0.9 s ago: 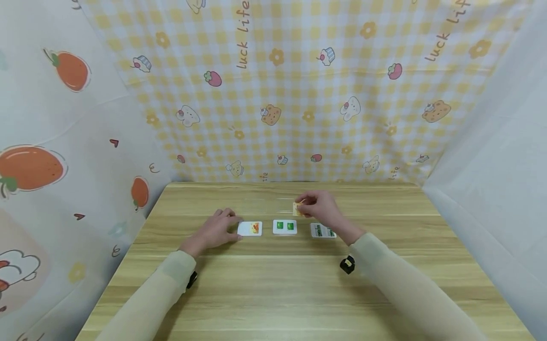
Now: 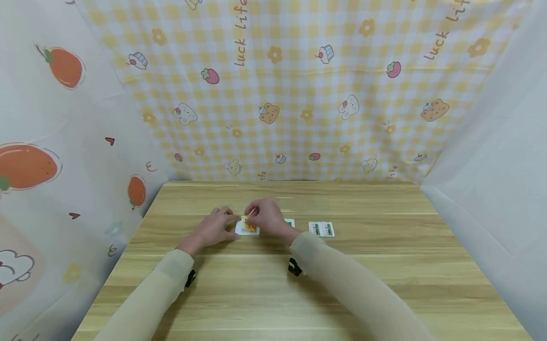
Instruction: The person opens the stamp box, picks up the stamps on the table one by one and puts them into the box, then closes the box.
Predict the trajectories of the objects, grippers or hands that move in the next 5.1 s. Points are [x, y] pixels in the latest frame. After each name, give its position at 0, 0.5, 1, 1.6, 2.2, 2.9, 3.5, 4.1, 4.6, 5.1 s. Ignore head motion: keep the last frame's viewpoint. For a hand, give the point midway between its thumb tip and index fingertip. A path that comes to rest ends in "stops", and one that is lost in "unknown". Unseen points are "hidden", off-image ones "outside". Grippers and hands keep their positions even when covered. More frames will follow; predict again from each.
clear plastic box lid: [249, 206] [249, 206] [249, 206] [249, 206] [249, 206] [249, 206] [252, 205] [253, 205] [249, 207] [247, 219]
left hand: [236, 229] [237, 229] [237, 229] [237, 229] [236, 230] [237, 202] [241, 204] [241, 205] [237, 208] [235, 220]
right hand: [242, 220] [236, 222] [236, 221] [236, 220] [243, 207] [254, 200] [257, 204] [256, 206] [253, 209] [253, 221]

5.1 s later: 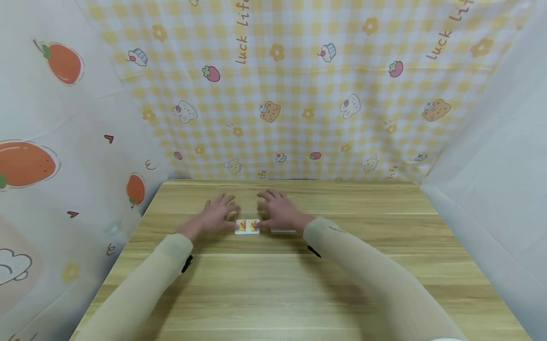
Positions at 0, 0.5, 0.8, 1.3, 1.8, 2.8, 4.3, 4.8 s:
left hand: [236, 219] [236, 227] [236, 228] [236, 229] [235, 230] [236, 229] [275, 202] [275, 203]
right hand: [253, 220] [254, 228] [253, 230] [253, 230] [252, 230] [252, 229] [290, 203] [289, 204]

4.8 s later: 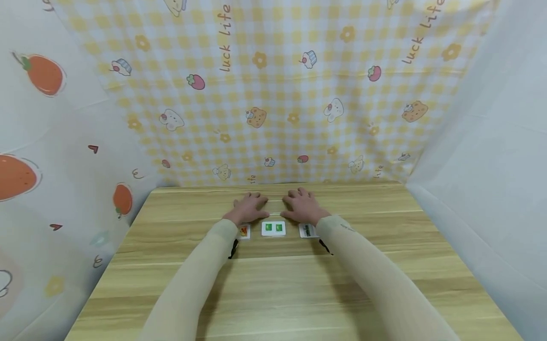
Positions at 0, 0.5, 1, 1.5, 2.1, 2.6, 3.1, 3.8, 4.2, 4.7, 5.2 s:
clear plastic box lid: [274, 207] [274, 207] [274, 208] [274, 211] [273, 224] [274, 228] stops
left hand: [265, 207] [264, 208] [265, 207] [263, 211] [262, 225] [263, 230] [263, 230] [262, 231] [263, 231] [266, 219] [281, 204]
right hand: [278, 207] [279, 208] [279, 209] [279, 211] [278, 224] [278, 229] [279, 231] [279, 232] [279, 231] [277, 226] [292, 210]

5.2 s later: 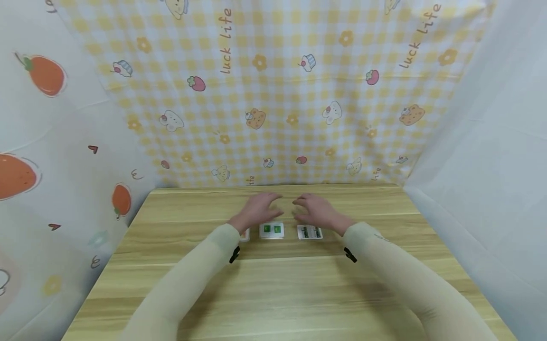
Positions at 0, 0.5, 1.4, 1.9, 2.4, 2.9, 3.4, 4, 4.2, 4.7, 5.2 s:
clear plastic box lid: hidden [303, 209] [305, 209] [305, 209] [305, 209] [306, 214] [308, 223] [309, 229] stops
left hand: [280, 205] [291, 205] [297, 210] [297, 212] [297, 213] [298, 217] [299, 224] [300, 233] stops
right hand: [291, 211] [309, 205] [309, 211] [309, 212] [310, 211] [311, 216] [313, 224] [313, 232] stops

